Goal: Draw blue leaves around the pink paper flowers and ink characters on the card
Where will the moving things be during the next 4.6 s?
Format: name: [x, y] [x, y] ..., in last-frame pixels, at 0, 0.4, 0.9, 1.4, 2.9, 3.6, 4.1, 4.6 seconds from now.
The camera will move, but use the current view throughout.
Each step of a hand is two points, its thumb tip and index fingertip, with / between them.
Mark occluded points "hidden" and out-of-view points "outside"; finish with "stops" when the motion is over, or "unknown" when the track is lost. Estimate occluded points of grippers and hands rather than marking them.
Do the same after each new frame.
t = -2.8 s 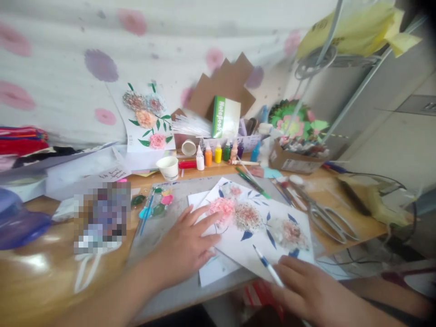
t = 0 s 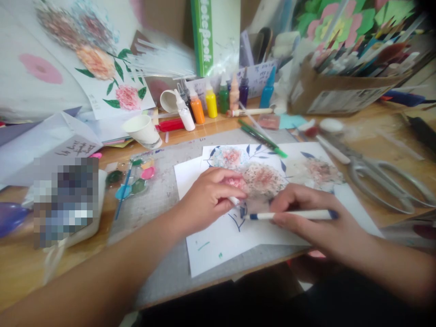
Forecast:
white marker with blue ends: [293, 215] [291, 214] [285, 211] [277, 210] [284, 210] [283, 206] [287, 211] [293, 213]
right hand: [272, 209]/[280, 217] [272, 212]/[277, 219] [264, 208]/[272, 216] [260, 209]/[266, 215] [263, 208]/[267, 214] [266, 207]/[272, 214] [267, 207]/[273, 214] [272, 207]/[277, 215]

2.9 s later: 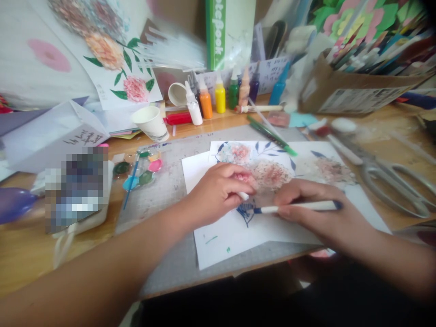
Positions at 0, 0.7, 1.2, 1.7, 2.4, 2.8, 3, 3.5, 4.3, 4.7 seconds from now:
white marker with blue ends: [297, 207] [296, 203] [300, 208] [306, 210] [303, 213] [301, 217] [300, 218] [304, 217] [311, 219] [311, 210]
right hand: [275, 204]/[279, 210] [278, 203]/[284, 211] [279, 203]/[285, 210] [284, 203]/[289, 211] [281, 212]/[286, 219] [280, 214]/[285, 220] [280, 214]/[285, 221] [283, 216]/[289, 225] [287, 212]/[292, 220] [291, 207]/[294, 215]

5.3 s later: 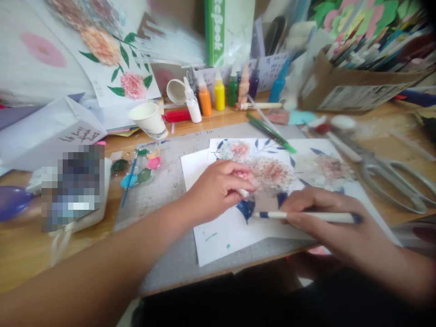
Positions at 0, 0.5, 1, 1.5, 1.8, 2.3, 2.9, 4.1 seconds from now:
white marker with blue ends: [308, 216] [310, 216] [308, 214] [299, 211] [294, 207] [295, 209] [291, 213] [307, 217]
right hand: [287, 209]/[292, 218] [288, 211]/[289, 220] [285, 206]/[289, 214] [279, 207]/[281, 213] [274, 204]/[278, 210] [275, 205]/[277, 211] [271, 210]/[271, 210] [287, 214]/[292, 222]

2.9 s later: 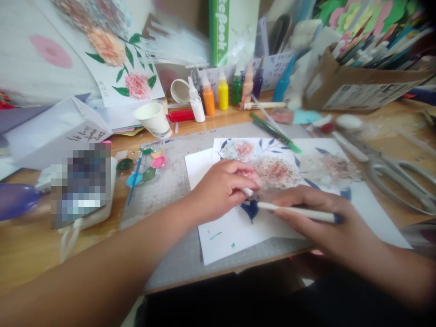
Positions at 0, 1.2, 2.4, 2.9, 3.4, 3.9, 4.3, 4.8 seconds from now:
white marker with blue ends: [297, 213] [313, 216] [364, 255] [263, 240] [339, 162] [307, 183] [304, 193] [288, 188]
white marker cap: [248, 192] [247, 191] hidden hidden [228, 180] [240, 197] [243, 205] [237, 199]
left hand: [247, 191]/[260, 190] [247, 191]/[261, 189] outside [275, 289]/[271, 287] [232, 183]/[235, 196] [245, 201]/[238, 215] [254, 214]/[234, 211] [251, 202]/[232, 212]
right hand: [277, 209]/[276, 209] [293, 213]/[298, 221] [365, 286]/[337, 268] [260, 289]/[246, 256] [355, 142]/[327, 159] [300, 173]/[300, 193] [290, 178]/[284, 200] [315, 165]/[299, 189]

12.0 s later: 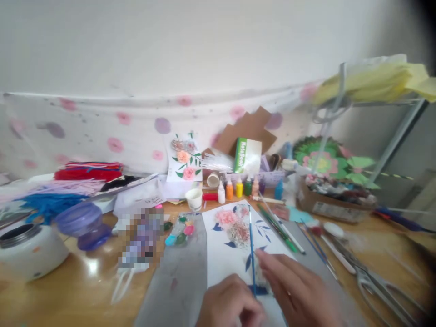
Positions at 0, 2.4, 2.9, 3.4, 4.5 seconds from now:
black ink bottle: hidden [223, 180] [220, 191] [215, 210] [236, 273]
right hand: [269, 276]/[252, 258] [225, 184]/[228, 182] unknown

